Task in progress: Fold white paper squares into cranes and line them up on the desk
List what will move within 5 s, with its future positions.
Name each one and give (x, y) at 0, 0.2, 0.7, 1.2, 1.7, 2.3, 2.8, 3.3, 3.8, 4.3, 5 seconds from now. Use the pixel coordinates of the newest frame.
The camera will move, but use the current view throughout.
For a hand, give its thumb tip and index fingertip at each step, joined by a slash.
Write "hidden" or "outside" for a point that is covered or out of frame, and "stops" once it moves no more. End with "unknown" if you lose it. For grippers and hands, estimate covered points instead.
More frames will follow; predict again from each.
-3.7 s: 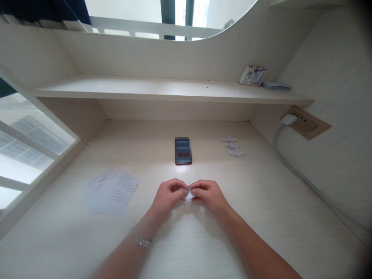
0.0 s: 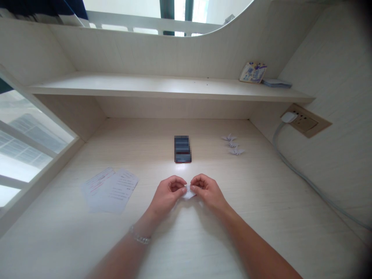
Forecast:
partly folded white paper: (189, 192) (189, 193) (189, 192) (190, 194) (187, 188) (188, 188) (184, 182) (184, 180) (188, 178) (189, 191) (189, 192)
left hand: (188, 190)/(187, 186) (187, 190)/(188, 187) (186, 189)/(188, 184) (186, 191)/(187, 185) (182, 183)/(184, 176) (187, 187)/(186, 181) (182, 180)/(179, 175) (183, 181)/(180, 175) (192, 193)/(195, 180) (187, 188)/(190, 185) (187, 190)/(189, 188)
right hand: (191, 188)/(192, 185) (192, 188)/(191, 185) (193, 187)/(192, 184) (197, 192)/(191, 185) (192, 186)/(193, 181) (191, 186)/(190, 180) (196, 180)/(193, 179) (191, 185)/(184, 180) (193, 180)/(189, 178) (190, 188)/(187, 191) (190, 189)/(188, 187)

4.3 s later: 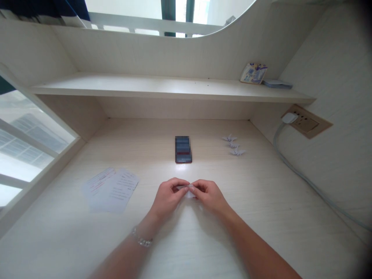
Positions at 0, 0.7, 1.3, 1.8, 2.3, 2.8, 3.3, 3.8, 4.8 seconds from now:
left hand: (188, 188)/(191, 186) (188, 190)/(189, 188) (187, 190)/(189, 190) (185, 188)/(188, 185) (188, 188)/(186, 184) (188, 190)/(188, 183) (188, 188)/(186, 184) (187, 187)/(186, 184) (182, 184)/(180, 182)
right hand: (190, 188)/(188, 191) (191, 190)/(189, 188) (191, 188)/(189, 187) (193, 188)/(190, 186) (193, 188)/(188, 187) (194, 187)/(190, 189) (192, 187)/(188, 190) (194, 187)/(191, 192) (203, 183)/(198, 185)

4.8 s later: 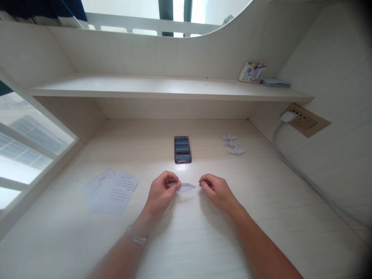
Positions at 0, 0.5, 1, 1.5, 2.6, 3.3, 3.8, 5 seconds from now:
left hand: (181, 184)/(179, 182) (186, 190)/(186, 186) (183, 186)/(185, 182) (192, 189)/(189, 182) (187, 187)/(187, 181) (188, 187)/(189, 185) (188, 190)/(189, 188) (186, 189)/(188, 188)
right hand: (202, 183)/(198, 185) (194, 189)/(191, 193) (195, 186)/(192, 190) (195, 183)/(192, 186) (193, 186)/(190, 182) (192, 187)/(190, 184) (192, 189)/(189, 187) (190, 189)/(188, 187)

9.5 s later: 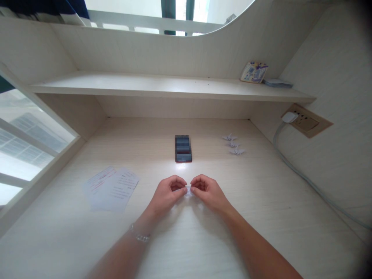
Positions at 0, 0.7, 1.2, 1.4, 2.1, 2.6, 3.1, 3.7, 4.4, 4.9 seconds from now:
partly folded white paper: (189, 191) (189, 184) (186, 178) (192, 182) (190, 187) stops
left hand: (186, 189)/(187, 186) (184, 183)/(185, 180) (189, 186)/(192, 180) (187, 184)/(191, 181) (189, 188)/(189, 184) (188, 189)/(189, 188) (186, 189)/(190, 189) (184, 187)/(187, 184) (187, 186)/(186, 184) (187, 186)/(189, 180)
right hand: (192, 188)/(192, 185) (199, 179)/(197, 177) (192, 181)/(187, 177) (193, 181)/(190, 179) (191, 187)/(190, 186) (190, 189)/(189, 188) (190, 189)/(190, 188) (193, 187)/(190, 185) (192, 187)/(190, 185) (193, 186)/(190, 188)

